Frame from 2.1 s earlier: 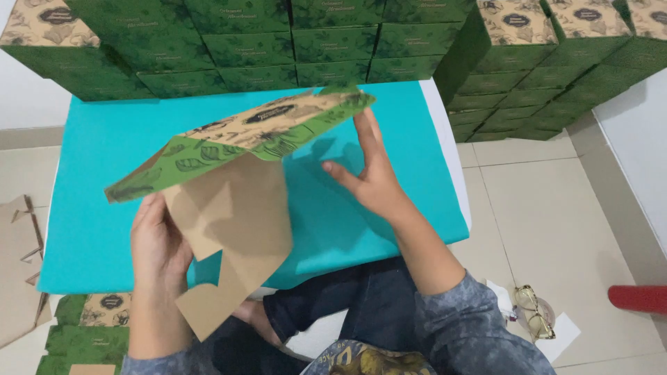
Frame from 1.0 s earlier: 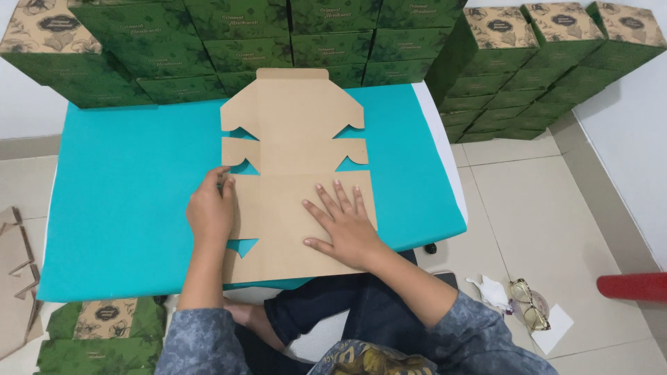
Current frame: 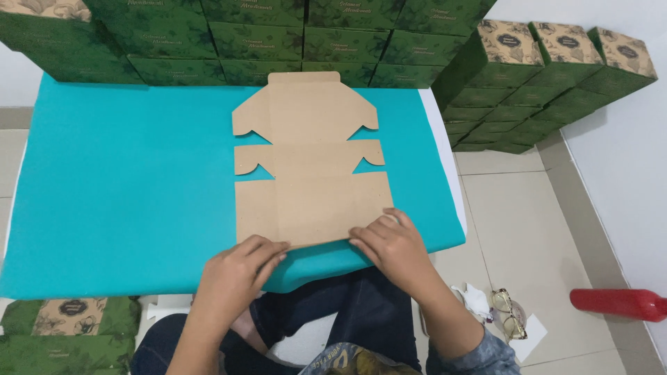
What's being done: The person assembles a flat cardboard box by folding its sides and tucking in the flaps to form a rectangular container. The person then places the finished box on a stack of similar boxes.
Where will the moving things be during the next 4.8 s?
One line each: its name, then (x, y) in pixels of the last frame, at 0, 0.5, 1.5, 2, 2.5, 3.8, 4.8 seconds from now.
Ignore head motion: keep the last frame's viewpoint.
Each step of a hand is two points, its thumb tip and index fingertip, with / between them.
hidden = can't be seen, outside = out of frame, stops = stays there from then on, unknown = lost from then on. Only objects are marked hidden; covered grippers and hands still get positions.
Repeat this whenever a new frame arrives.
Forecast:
green and brown cardboard box blank: (310, 167) (311, 165) (314, 166) (319, 178) (334, 191) (325, 184) (325, 183)
left hand: (283, 259)/(290, 245) (303, 241)/(302, 218) (280, 261)/(273, 232) (266, 239)/(241, 190) (264, 245)/(268, 218) (333, 260)/(315, 214) (274, 242)/(247, 205)
right hand: (351, 239)/(352, 234) (347, 221)/(335, 200) (344, 230)/(351, 218) (335, 230)/(337, 213) (371, 194)/(373, 177) (329, 254)/(329, 216) (387, 229)/(398, 201)

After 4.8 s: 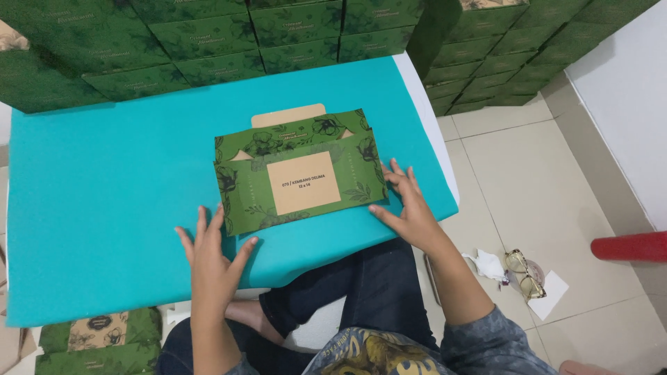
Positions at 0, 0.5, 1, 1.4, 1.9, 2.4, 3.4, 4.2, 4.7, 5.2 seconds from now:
green and brown cardboard box blank: (299, 172) (302, 175) (286, 160) (294, 159) (294, 154) (296, 155) (351, 128) (308, 170) (310, 168) (312, 165)
left hand: (256, 239)/(225, 205) (266, 245)/(222, 209) (288, 216)/(263, 190) (331, 245)/(313, 202) (309, 226)/(310, 198) (289, 248)/(291, 218) (285, 250)/(278, 229) (225, 264)/(241, 239) (226, 212)/(179, 184) (218, 212)/(219, 194)
right hand: (370, 209)/(379, 179) (372, 227)/(387, 182) (342, 180)/(371, 118) (366, 182)/(385, 127) (307, 251)/(311, 208) (348, 241)/(343, 207) (424, 140)/(423, 127) (304, 236)/(284, 224) (283, 252)/(280, 221) (236, 248)/(229, 225)

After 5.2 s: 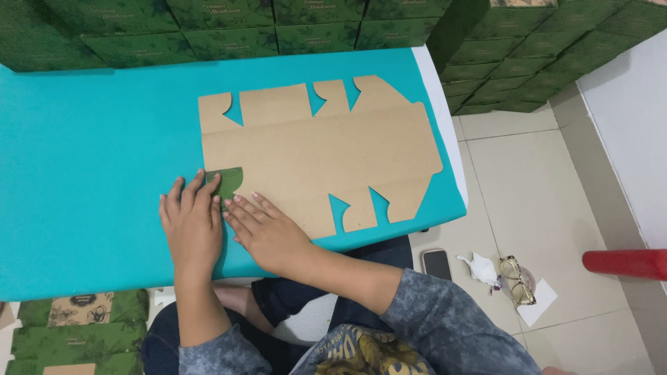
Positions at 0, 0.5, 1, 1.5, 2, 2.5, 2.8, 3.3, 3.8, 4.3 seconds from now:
left hand: (216, 198)/(218, 179) (221, 198)/(217, 178) (222, 197)/(217, 177) (221, 198)/(216, 178) (247, 229)/(247, 204) (255, 204)/(244, 202) (257, 200)/(240, 202) stops
right hand: (232, 238)/(226, 213) (233, 233)/(224, 211) (247, 235)/(239, 214) (333, 212)/(319, 196) (332, 210)/(330, 209) (333, 208)/(322, 187) (320, 211)/(321, 172) (293, 209)/(289, 195) (326, 207)/(323, 194) (380, 203)/(373, 178)

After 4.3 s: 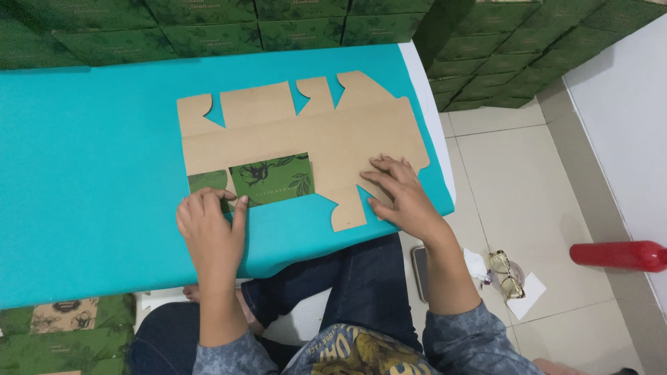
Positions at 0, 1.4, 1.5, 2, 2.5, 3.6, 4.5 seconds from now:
green and brown cardboard box blank: (302, 146) (270, 145) stops
left hand: (243, 198)/(228, 206) (286, 200)/(268, 195) (285, 195)/(268, 195) (283, 194)/(268, 194) (283, 192)/(269, 194) (343, 213)/(325, 177) (354, 220)/(334, 181)
right hand: (369, 200)/(362, 176) (334, 205)/(326, 186) (336, 201)/(331, 177) (300, 210)/(291, 195) (332, 206)/(322, 190) (380, 174)/(379, 168) (368, 193)/(362, 172)

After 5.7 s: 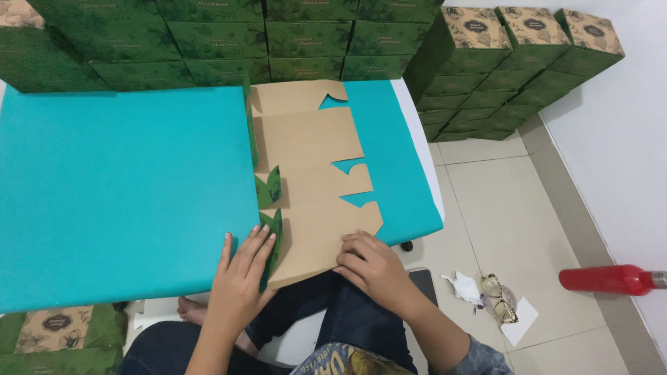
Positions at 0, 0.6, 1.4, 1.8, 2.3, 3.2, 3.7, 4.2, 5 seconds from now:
green and brown cardboard box blank: (311, 182) (306, 178) (306, 177) (307, 180) (306, 184) (324, 181) (327, 181) (325, 181) (299, 170)
left hand: (276, 285)/(273, 237) (276, 269)/(284, 257) (274, 273)/(285, 250) (275, 274)/(289, 260) (197, 225)/(224, 214) (220, 211)/(218, 185) (224, 208)/(226, 187) (223, 208)/(226, 190) (244, 214)/(246, 202)
right hand: (334, 266)/(341, 264) (321, 267)/(309, 251) (317, 272)/(299, 251) (322, 287)/(302, 255) (308, 281)/(300, 267) (256, 200)/(259, 173) (234, 233)/(229, 208) (284, 230)/(277, 208) (284, 212)/(273, 194)

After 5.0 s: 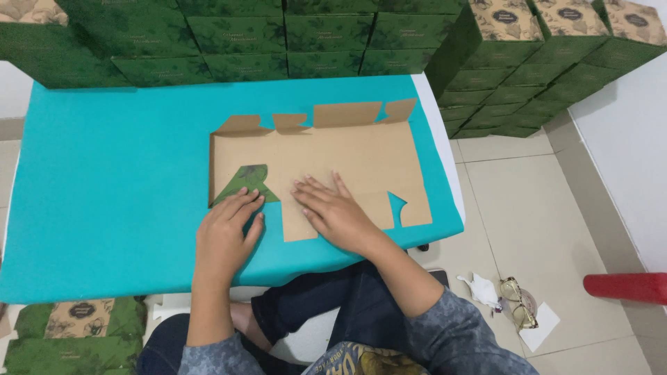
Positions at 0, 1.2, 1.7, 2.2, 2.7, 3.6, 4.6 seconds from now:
left hand: (263, 212)/(264, 200) (277, 200)/(259, 204) (277, 200)/(260, 203) (317, 208)/(309, 198) (313, 224)/(314, 202) (321, 186)/(308, 195) (382, 209)/(377, 194)
right hand: (303, 211)/(291, 192) (315, 210)/(305, 191) (306, 212)/(311, 202) (315, 210)/(310, 198) (395, 187)/(375, 175) (349, 201)/(335, 190) (389, 199)/(381, 194)

